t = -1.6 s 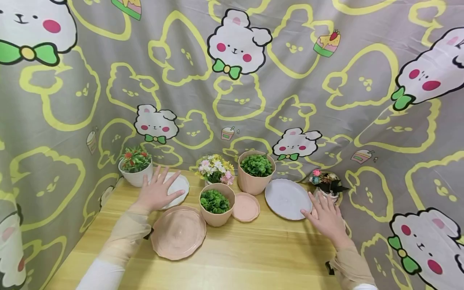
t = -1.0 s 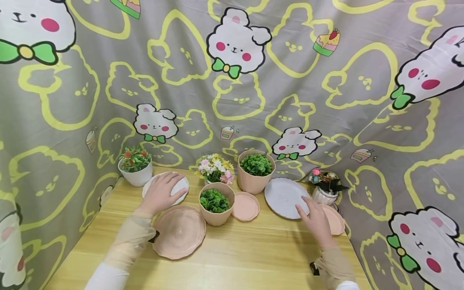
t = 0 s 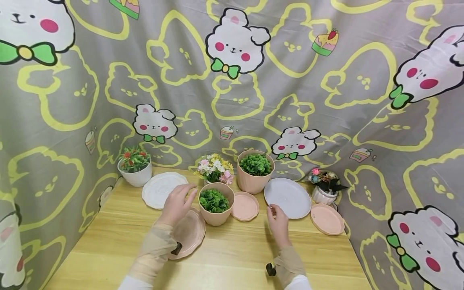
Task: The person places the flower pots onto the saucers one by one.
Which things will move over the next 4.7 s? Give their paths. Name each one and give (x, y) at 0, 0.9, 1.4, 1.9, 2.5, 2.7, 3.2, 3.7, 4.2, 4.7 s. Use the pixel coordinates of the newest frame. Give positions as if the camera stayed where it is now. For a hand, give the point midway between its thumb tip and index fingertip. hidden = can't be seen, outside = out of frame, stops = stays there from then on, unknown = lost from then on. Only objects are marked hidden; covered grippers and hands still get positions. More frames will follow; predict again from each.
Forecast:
small pink saucer: (244, 206) (244, 206) (246, 209) (248, 214) stops
left hand: (196, 190) (192, 196) (189, 199) (190, 200) (190, 201) (190, 201) (194, 201) (197, 197) (204, 183) (204, 176)
right hand: (269, 208) (257, 213) (260, 216) (263, 221) (265, 224) (265, 223) (271, 223) stops

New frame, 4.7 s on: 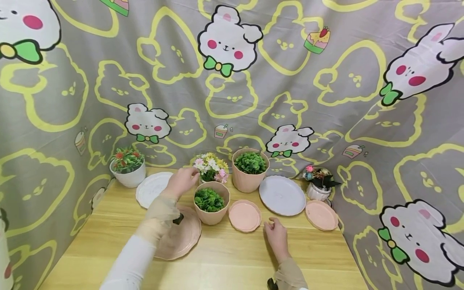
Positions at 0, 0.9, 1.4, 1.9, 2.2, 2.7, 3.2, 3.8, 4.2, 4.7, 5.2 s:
white pot with white, yellow and pink flowers: (210, 172) (210, 172) (212, 171) (212, 171) (213, 171) (213, 170) (213, 170) (208, 171) (204, 166) (209, 151) (226, 151)
left hand: (199, 175) (201, 181) (202, 180) (204, 182) (205, 179) (206, 184) (206, 183) (202, 185) (198, 179) (206, 155) (223, 155)

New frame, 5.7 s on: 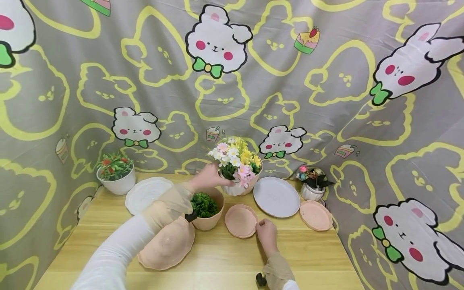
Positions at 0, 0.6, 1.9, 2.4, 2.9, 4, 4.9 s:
white pot with white, yellow and pink flowers: (234, 166) (247, 187) (252, 211) stops
left hand: (229, 177) (244, 193) (248, 217) (240, 219) (234, 220) (174, 199) (130, 236)
right hand: (258, 228) (263, 230) (262, 227) (259, 225) (259, 226) (271, 235) (250, 244)

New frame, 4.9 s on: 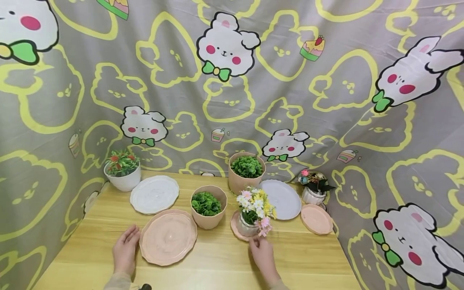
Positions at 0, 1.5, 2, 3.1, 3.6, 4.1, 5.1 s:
short beige pot with green plant: (209, 207) (208, 207) (207, 207) (168, 222) (166, 226) stops
right hand: (251, 244) (222, 205) (224, 197) (186, 208) (183, 212) (183, 211) (215, 212)

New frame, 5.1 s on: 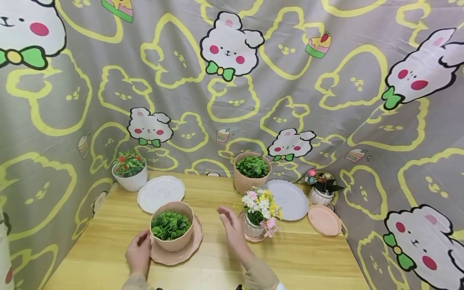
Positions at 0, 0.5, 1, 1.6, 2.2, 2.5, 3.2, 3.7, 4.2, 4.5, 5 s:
short beige pot with green plant: (172, 226) (172, 226) (184, 224) (203, 209) (215, 194) stops
large pink saucer: (175, 238) (174, 238) (185, 236) (203, 220) (213, 204) stops
left hand: (147, 236) (144, 242) (156, 240) (177, 226) (194, 213) (191, 214) (191, 197) (194, 193) (194, 196) (195, 197) (207, 182)
right hand: (219, 212) (210, 239) (202, 251) (219, 235) (225, 221) (225, 223) (241, 214) (295, 192) (309, 208) (305, 216) (303, 219)

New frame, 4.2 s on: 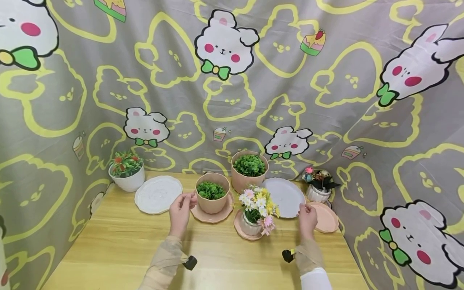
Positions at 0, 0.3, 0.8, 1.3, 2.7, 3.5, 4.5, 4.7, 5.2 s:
tall beige pot with green plant: (249, 170) (249, 170) (249, 170) (249, 170) (250, 170) (249, 170) (272, 159) (284, 162) (294, 175)
left hand: (191, 195) (192, 196) (204, 181) (224, 157) (234, 167) (232, 164) (256, 149) (266, 150) (278, 166)
right hand: (306, 205) (302, 213) (300, 217) stops

